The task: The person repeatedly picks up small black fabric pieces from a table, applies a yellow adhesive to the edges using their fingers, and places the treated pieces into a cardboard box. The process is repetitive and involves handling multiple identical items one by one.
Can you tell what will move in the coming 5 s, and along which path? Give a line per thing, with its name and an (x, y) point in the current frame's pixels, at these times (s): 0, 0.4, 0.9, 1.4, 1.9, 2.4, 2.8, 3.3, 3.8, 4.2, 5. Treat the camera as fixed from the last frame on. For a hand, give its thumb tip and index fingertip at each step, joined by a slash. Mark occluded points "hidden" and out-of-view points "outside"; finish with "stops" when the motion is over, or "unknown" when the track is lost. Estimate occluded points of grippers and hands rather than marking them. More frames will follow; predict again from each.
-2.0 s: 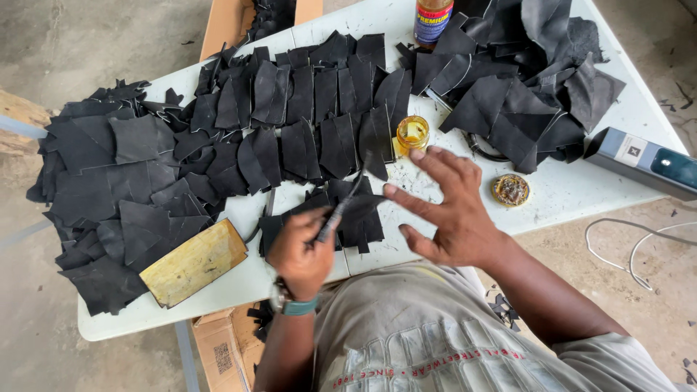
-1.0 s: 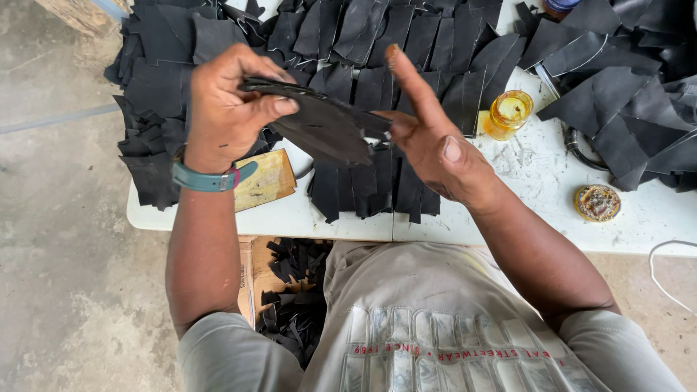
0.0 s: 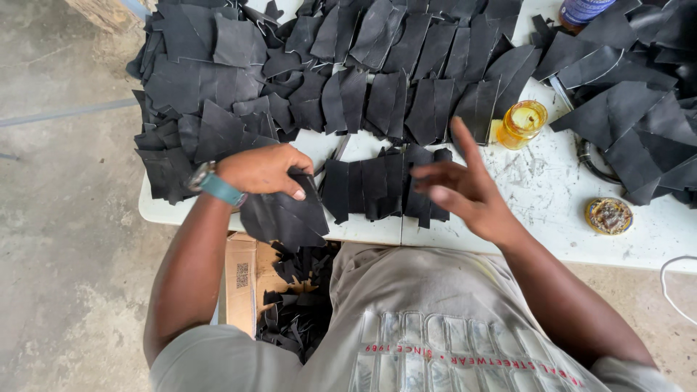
stack of black leather pieces: (283, 212) (292, 232) (311, 234) (292, 187) (292, 182) (287, 182) (297, 179) (312, 173) (327, 176) (304, 167) (304, 167)
yellow stained board: (274, 169) (269, 159) (313, 154) (545, 204) (549, 205) (558, 202) (562, 197) (601, 207) stops
stack of black leather pieces: (606, 115) (606, 115) (606, 115) (606, 115) (606, 115) (606, 115) (606, 115) (606, 115) (645, 115) (659, 107) (532, 186)
left hand: (301, 200)/(308, 180) (296, 214)/(301, 200) (312, 219)/(307, 207) (301, 177)/(308, 160) (303, 170)/(315, 149) (297, 171)/(306, 152) (309, 163)/(316, 143) (310, 151)/(311, 128) (329, 145)/(326, 125) (340, 146)/(335, 128) (491, 178)/(484, 162)
right hand: (433, 193)/(456, 119) (299, 179)/(294, 106) (324, 157)/(317, 77) (593, 206)/(637, 125) (595, 203)/(637, 141) (595, 203)/(616, 155) (603, 198)/(626, 147) (651, 144)/outside (645, 149)/outside (682, 130)/outside (576, 203)/(671, 95)

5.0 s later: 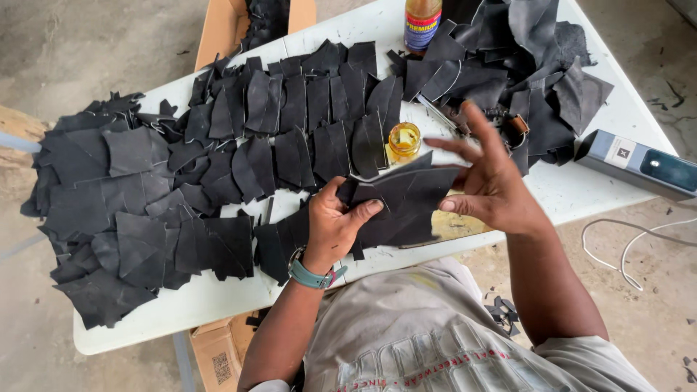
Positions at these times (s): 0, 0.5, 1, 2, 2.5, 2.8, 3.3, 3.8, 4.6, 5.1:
stack of black leather pieces: (401, 203) (387, 207) (372, 211) (368, 227) (351, 223) (329, 208) (337, 210) (357, 203) (357, 205) (352, 203)
left hand: (378, 203)/(368, 191) (358, 209)/(354, 196) (317, 195)/(320, 197) (337, 215)/(328, 206) (337, 234)/(327, 232) (300, 236)/(301, 230) (322, 228)/(309, 231) (328, 227)/(328, 230) (330, 229)/(330, 232) (329, 226)/(329, 227)
right hand: (440, 205)/(469, 102) (420, 186)/(451, 126) (443, 198)/(462, 129) (399, 207)/(408, 142) (397, 191)/(401, 136) (401, 158)/(398, 137) (426, 149)/(397, 134) (422, 218)/(393, 171) (403, 206)/(380, 171) (383, 242)/(355, 218)

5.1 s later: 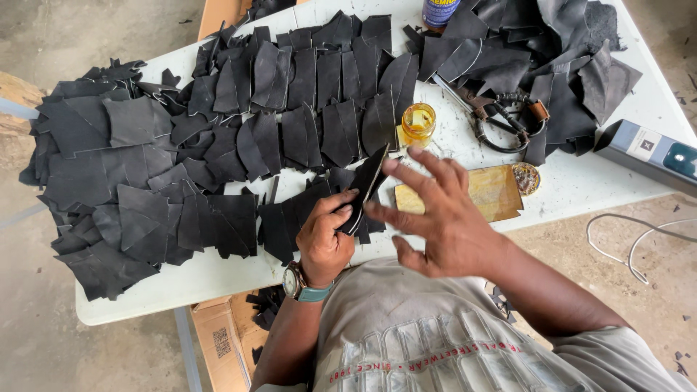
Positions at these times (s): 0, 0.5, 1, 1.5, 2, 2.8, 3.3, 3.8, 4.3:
stack of black leather pieces: (365, 189) (349, 191) (357, 187) stops
left hand: (342, 212)/(343, 213) (333, 208)/(323, 219) (336, 207)/(332, 215) (342, 205)/(337, 213) (346, 207)/(339, 213) (343, 207)/(340, 217) (343, 205)/(338, 209) (345, 209)/(330, 205) (350, 211)/(335, 221)
right hand: (398, 231)/(371, 206) (437, 144)/(414, 122) (443, 160)/(417, 136) (423, 206)/(397, 165) (406, 223)/(374, 196) (413, 194)/(379, 162) (393, 239)/(354, 206) (432, 151)/(422, 122) (438, 147)/(411, 131)

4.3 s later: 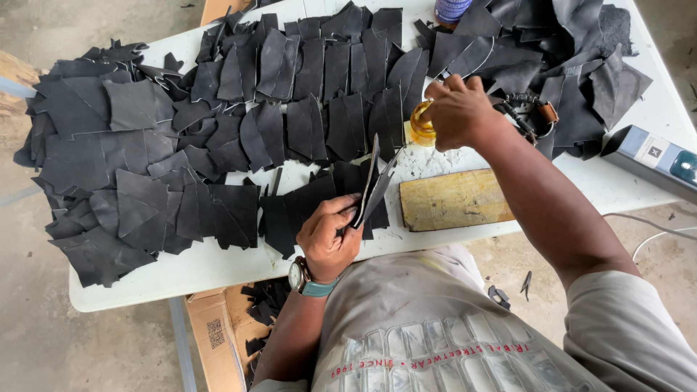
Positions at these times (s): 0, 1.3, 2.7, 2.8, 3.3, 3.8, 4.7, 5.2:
left hand: (360, 207)/(346, 216) (352, 210)/(350, 213) (360, 204)/(351, 210) (356, 207)/(349, 208) (354, 204)/(346, 208) (352, 206)/(347, 211) (346, 208)/(345, 209) (344, 207)/(344, 219)
right hand: (448, 144)/(421, 127) (401, 259)/(379, 232) (394, 239)/(368, 208) (389, 259)/(362, 247) (404, 227)/(380, 212) (405, 200)/(369, 184) (403, 245)/(373, 234) (429, 196)/(400, 165)

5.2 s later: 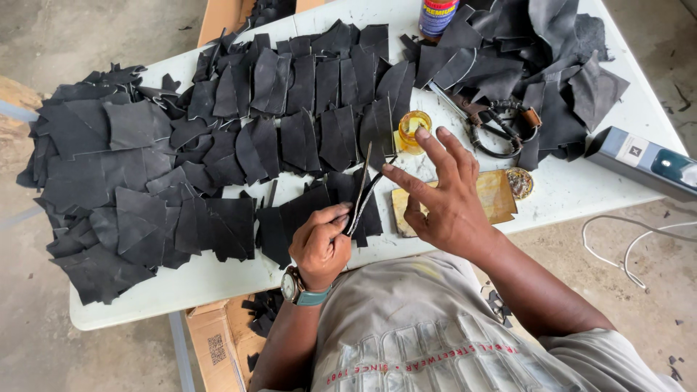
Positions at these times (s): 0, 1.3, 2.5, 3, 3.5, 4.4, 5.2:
stack of black leather pieces: (364, 192) (367, 190) (253, 185) (96, 163) (114, 139) (211, 147) (209, 159)
round crusty jar lid: (518, 183) (518, 183) (518, 183) (518, 183) (518, 183) (518, 183) (544, 161)
left hand: (336, 215)/(336, 226) (345, 210)/(333, 217) (226, 173)/(210, 167) (96, 190)/(72, 208) (131, 160)/(123, 161) (229, 153)/(199, 137) (437, 151)/(412, 119)
right hand: (417, 202)/(388, 173) (410, 189)/(409, 136) (450, 154)/(436, 107) (438, 162)/(430, 121) (438, 170)/(442, 127) (539, 147)/(579, 94) (528, 179)/(553, 121)

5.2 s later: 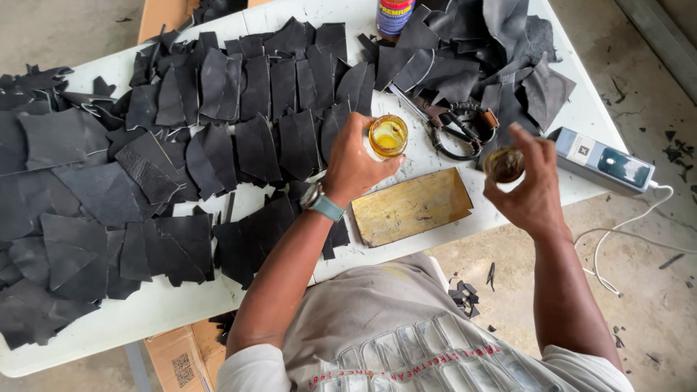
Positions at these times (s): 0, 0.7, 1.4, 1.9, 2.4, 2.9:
small jar of yellow glue: (387, 138) (372, 230) (347, 224) (349, 231) (335, 239) (385, 192)
round crusty jar lid: (505, 166) (385, 211) (362, 210) (359, 221) (348, 236) (391, 184)
left hand: (403, 159)/(376, 126) (354, 228)/(371, 212) (357, 243)/(343, 204) (340, 251)/(339, 208) (314, 240)/(339, 208) (365, 199)/(366, 168)
right hand: (491, 183)/(513, 126) (401, 242)/(374, 203) (385, 234)/(386, 218) (373, 248)/(367, 215) (367, 270)/(362, 237) (377, 210)/(398, 142)

